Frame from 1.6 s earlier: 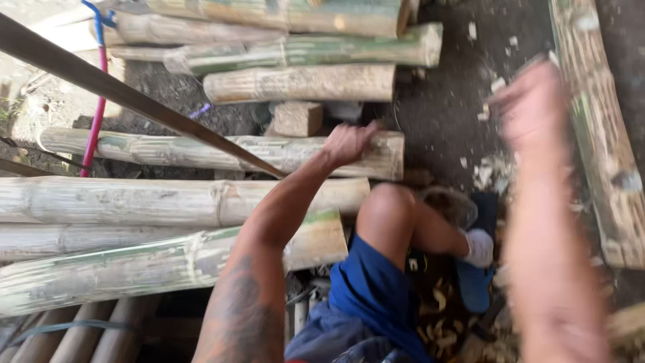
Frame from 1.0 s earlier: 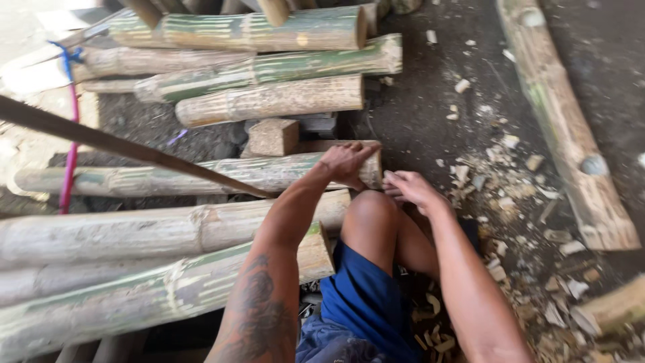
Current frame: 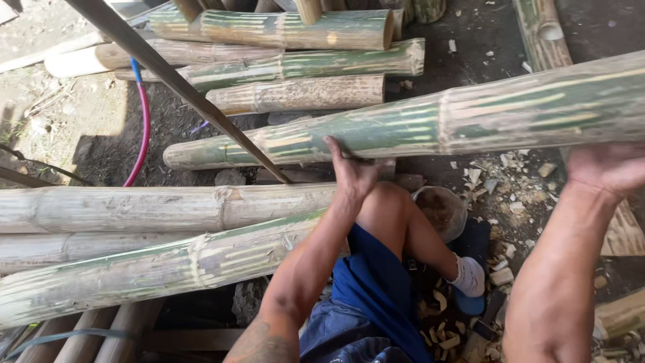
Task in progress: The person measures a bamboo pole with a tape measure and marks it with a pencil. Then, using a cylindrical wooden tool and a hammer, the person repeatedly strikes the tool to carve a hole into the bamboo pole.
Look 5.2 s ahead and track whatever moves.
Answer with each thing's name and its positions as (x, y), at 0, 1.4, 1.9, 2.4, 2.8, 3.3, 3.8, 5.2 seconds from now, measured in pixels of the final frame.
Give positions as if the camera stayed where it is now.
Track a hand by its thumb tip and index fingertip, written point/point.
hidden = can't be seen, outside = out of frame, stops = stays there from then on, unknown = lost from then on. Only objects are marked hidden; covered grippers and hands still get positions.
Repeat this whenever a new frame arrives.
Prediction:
long green bamboo pole: (423, 123) (562, 281) outside outside outside outside outside outside
left hand: (327, 142)/(358, 134) (528, 255)/(537, 255) (600, 316)/(596, 305) (578, 307)/(559, 291) (558, 298)/(612, 304) (576, 331)/(638, 324) (566, 343)/(637, 352) (540, 330)/(608, 323)
right hand: outside outside/(641, 361) outside outside outside outside outside outside

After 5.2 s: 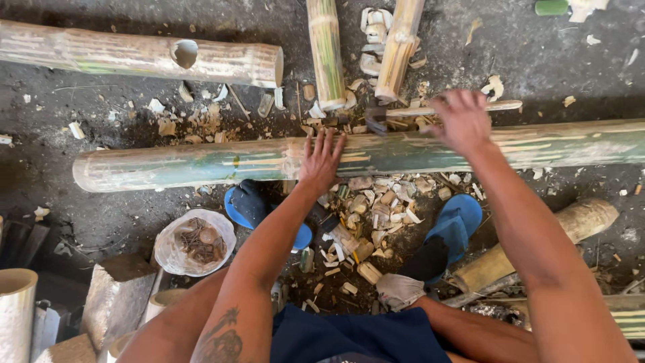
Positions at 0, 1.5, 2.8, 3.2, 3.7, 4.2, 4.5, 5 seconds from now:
yellow and black tape measure: hidden hidden (241, 221) (256, 162) (374, 173) (319, 185) (421, 184) (431, 182)
yellow pencil: hidden hidden (224, 171) (313, 194) (420, 203) (568, 202) (523, 198) (494, 197)
left hand: (343, 184)/(341, 132) (298, 149)/(298, 120) (251, 225)/(246, 196) (234, 136)/(247, 109) (404, 174)/(400, 153) (342, 175)/(337, 160) (456, 166)/(438, 169) (467, 164)/(450, 162)
right hand: (422, 134)/(425, 100) (351, 206)/(353, 206) (206, 185)/(220, 181) (273, 143)/(272, 148) (385, 185)/(389, 159) (627, 174)/(622, 176) (553, 155)/(546, 161) (516, 153)/(509, 162)

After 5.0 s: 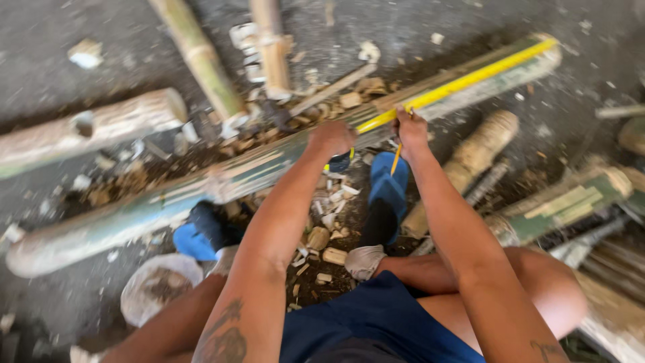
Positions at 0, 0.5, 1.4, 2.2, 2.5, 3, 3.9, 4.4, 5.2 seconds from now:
yellow and black tape measure: (340, 159) (168, 213) outside (28, 301) (63, 270) (226, 190) (285, 180) (287, 181) (348, 218)
yellow pencil: (399, 151) (276, 201) (232, 225) (250, 223) (273, 222) (317, 163) (323, 156) (325, 154) (397, 179)
left hand: (355, 132)/(346, 136) (179, 194)/(171, 199) outside (20, 274)/(22, 274) (70, 238)/(63, 238) (243, 170)/(231, 159) (286, 165)/(275, 150) (288, 163)/(278, 153) (359, 192)/(366, 192)
right hand: (400, 107)/(398, 117) (254, 167)/(253, 176) (218, 191)/(214, 190) (236, 185)/(233, 191) (265, 181)/(260, 187) (345, 153)/(323, 165) (309, 157)/(308, 154) (309, 160)/(312, 159) (385, 155)/(360, 156)

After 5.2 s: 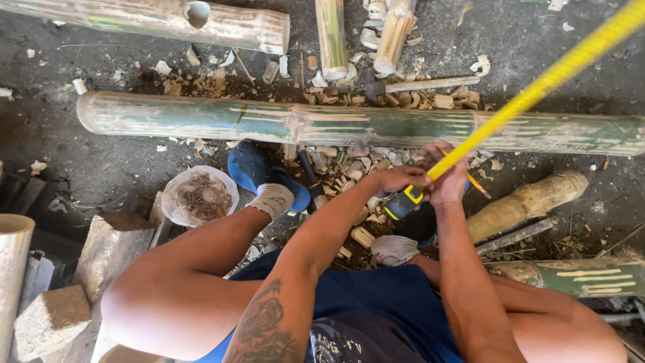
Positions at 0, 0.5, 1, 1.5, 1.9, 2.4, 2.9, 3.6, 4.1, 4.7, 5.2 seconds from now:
yellow and black tape measure: (403, 203) (369, 168) (409, 153) (397, 155) (349, 180) (277, 179) (240, 157) (232, 137) (228, 137) (303, 173) (379, 164)
yellow pencil: (474, 183) (372, 144) (407, 137) (392, 137) (357, 161) (423, 124) (418, 112) (383, 108) (380, 108) (335, 131) (364, 141)
left hand: (428, 181)/(430, 185) (311, 137)/(319, 144) (263, 124)/(274, 134) (264, 125)/(271, 133) (285, 134)/(297, 138) (302, 156)/(307, 161) (269, 140)/(258, 150) (277, 125)/(260, 126) (273, 121)/(256, 130) (304, 131)/(311, 153) (200, 116)/(215, 128)
right hand: (473, 155)/(442, 147) (351, 151)/(358, 148) (390, 137)/(410, 131) (382, 134)/(400, 129) (336, 159)/(345, 162) (419, 107)/(402, 109) (396, 109)/(404, 101) (376, 120)/(379, 118) (373, 119)/(375, 118) (329, 141)/(325, 145) (352, 150)/(360, 142)

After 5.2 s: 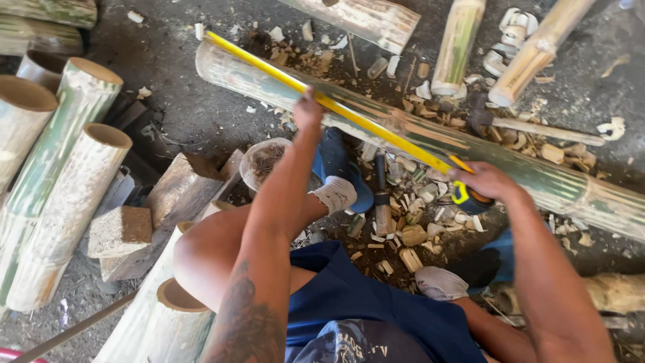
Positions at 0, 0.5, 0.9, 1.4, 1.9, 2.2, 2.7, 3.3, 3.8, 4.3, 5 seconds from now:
yellow and black tape measure: (471, 196) (493, 192) (486, 191) (477, 194) (479, 193) (460, 197) (437, 192) (388, 176) (376, 148) (396, 152) (414, 148)
yellow pencil: (463, 165) (487, 157) (528, 136) (503, 149) (514, 147) (519, 164) (489, 193) (504, 168) (499, 167) (543, 162) (585, 168)
left hand: (309, 86)/(316, 102) (400, 133)/(403, 144) (467, 162)/(480, 166) (466, 160)/(479, 169) (469, 165)/(482, 173) (442, 177)/(450, 174) (405, 175)/(419, 175) (409, 152)/(402, 157) (411, 127)/(393, 133) (440, 144)/(421, 143) (466, 152)/(443, 149)
right hand: (448, 171)/(456, 165) (481, 160)/(506, 157) (514, 137)/(517, 153) (477, 153)/(482, 152) (488, 145)/(492, 146) (502, 151)/(494, 149) (464, 173)/(454, 170) (481, 158)/(485, 160) (478, 161)/(482, 165) (528, 168)/(534, 163) (565, 178)/(569, 178)

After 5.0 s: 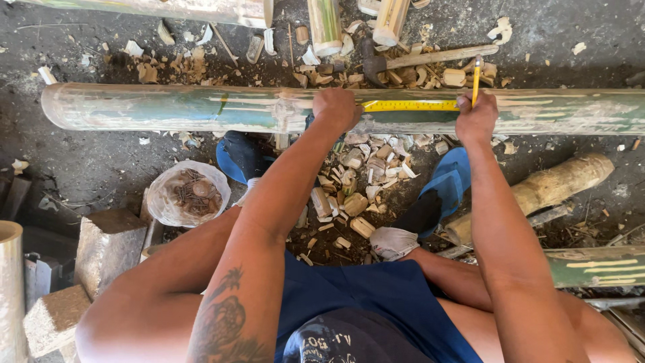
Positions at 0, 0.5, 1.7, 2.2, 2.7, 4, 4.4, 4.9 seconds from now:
yellow and black tape measure: (319, 121) (321, 122) (342, 126) (339, 123) (328, 122) (244, 118) stops
yellow pencil: (476, 84) (477, 84) (512, 83) (513, 91) (383, 108) (324, 111) stops
left hand: (363, 109)/(343, 114) (365, 111)/(346, 111) (374, 109)/(348, 111) (373, 110)/(348, 108) (367, 107)/(349, 105) (269, 107)/(255, 100) stops
right hand: (463, 99)/(466, 98) (464, 101)/(468, 99) (477, 98)/(486, 94) (479, 99)/(489, 97) (381, 99)/(386, 94) (304, 105)/(305, 103) stops

